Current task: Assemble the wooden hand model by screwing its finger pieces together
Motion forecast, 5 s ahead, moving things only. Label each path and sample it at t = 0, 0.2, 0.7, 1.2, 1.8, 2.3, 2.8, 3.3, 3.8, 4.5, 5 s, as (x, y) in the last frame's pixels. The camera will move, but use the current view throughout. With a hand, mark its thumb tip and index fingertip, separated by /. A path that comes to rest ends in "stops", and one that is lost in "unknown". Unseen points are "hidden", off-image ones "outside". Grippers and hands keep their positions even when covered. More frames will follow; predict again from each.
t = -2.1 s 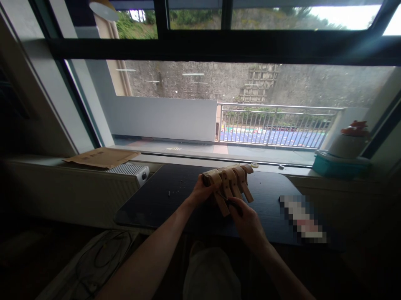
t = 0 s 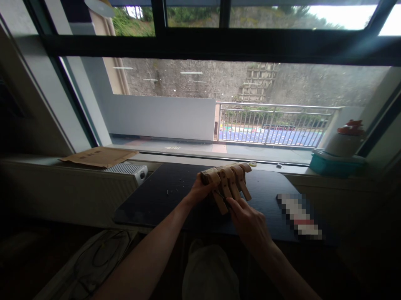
wooden hand model: (226, 184) (226, 184) (226, 184) (227, 184) (226, 184) (227, 184) (227, 183) (226, 184) (221, 192) stops
small black screwdriver: (228, 203) (226, 200) (230, 201) (225, 199) (229, 205) (228, 201) (226, 200) (231, 201) (242, 193) (262, 183) (236, 187)
left hand: (218, 183)/(207, 176) (218, 184)/(207, 176) (218, 183)/(207, 175) (218, 183)/(207, 175) (218, 183)/(207, 176) (218, 184)/(208, 175) (218, 184)/(207, 176) (218, 182)/(207, 175) (211, 200)/(211, 209) (214, 207)/(213, 197) (215, 206)/(213, 200)
right hand: (234, 210)/(227, 198) (235, 211)/(224, 202) (231, 206)/(227, 197) (232, 209)/(223, 202) (233, 210)/(227, 198) (230, 206)/(225, 198) (232, 209)/(225, 197) (228, 204)/(227, 199) (236, 194)/(240, 189) (249, 186)/(247, 191) (234, 183)/(236, 189)

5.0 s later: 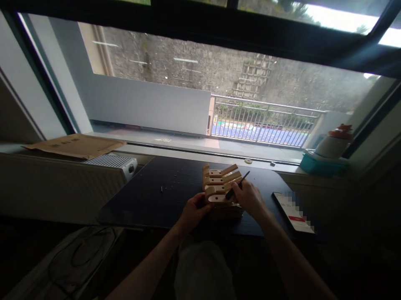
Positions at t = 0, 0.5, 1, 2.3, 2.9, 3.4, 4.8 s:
small black screwdriver: (237, 186) (235, 186) (248, 178) (249, 185) (239, 188) (234, 192) hidden
left hand: (215, 205)/(213, 198) (216, 204)/(214, 195) (217, 202)/(215, 197) (220, 215)/(230, 204) (220, 215)/(230, 203) (221, 214)/(230, 203) (222, 211)/(228, 206)
right hand: (235, 182)/(236, 187) (233, 181)/(234, 186) (241, 179)/(242, 183) (243, 190)/(244, 192) (246, 187)/(242, 192) (240, 189)/(238, 194) unknown

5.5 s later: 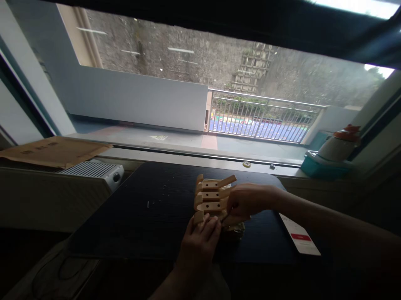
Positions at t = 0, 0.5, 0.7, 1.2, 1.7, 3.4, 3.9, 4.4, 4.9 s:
small black screwdriver: (228, 214) (228, 210) (227, 214) (225, 217) (222, 217) (230, 215) (228, 210) (228, 206) (229, 204)
right hand: (235, 215)/(234, 220) (233, 210)/(233, 216) (231, 211)/(230, 217) (230, 212)/(234, 217) (220, 216)/(225, 213) (240, 212)/(237, 218) (234, 207)/(232, 212) (236, 204)/(229, 207) (231, 205)/(225, 201)

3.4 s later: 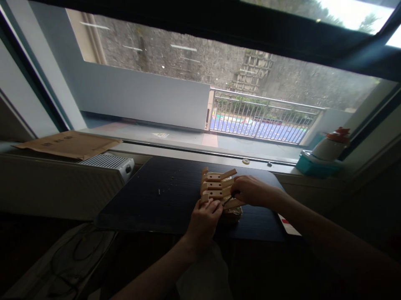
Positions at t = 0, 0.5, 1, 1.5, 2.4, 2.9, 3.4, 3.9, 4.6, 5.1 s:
small black screwdriver: (230, 198) (229, 194) (229, 191) stops
right hand: (239, 196)/(236, 201) (234, 192)/(232, 196) (235, 189)/(230, 192) (231, 190)/(227, 187) (235, 190)/(229, 189) (235, 184)/(227, 184) (234, 183)/(227, 184) (236, 188)/(226, 187) (235, 189)/(230, 194) (234, 188)/(228, 188)

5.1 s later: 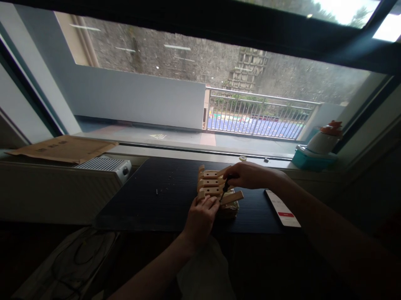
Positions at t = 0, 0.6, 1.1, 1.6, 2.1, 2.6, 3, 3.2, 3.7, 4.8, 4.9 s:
wooden hand model: (219, 193) (219, 193) (218, 192) (219, 193) (219, 194) (218, 194) (216, 188) stops
left hand: (214, 209)/(222, 203) (214, 209)/(222, 203) (214, 209)/(222, 203) (214, 210)/(221, 203) (216, 208)/(222, 203) (212, 213)/(222, 203) (214, 221)/(219, 206) (213, 219)/(218, 208) (210, 220)/(219, 204) stops
right hand: (229, 183)/(223, 184) (229, 183)/(223, 184) (229, 180)/(226, 182) (231, 181)/(225, 183) (231, 182)/(224, 182) (230, 182)/(226, 185) (230, 187)/(228, 193) (231, 183)/(227, 192) (229, 184)/(224, 193) stops

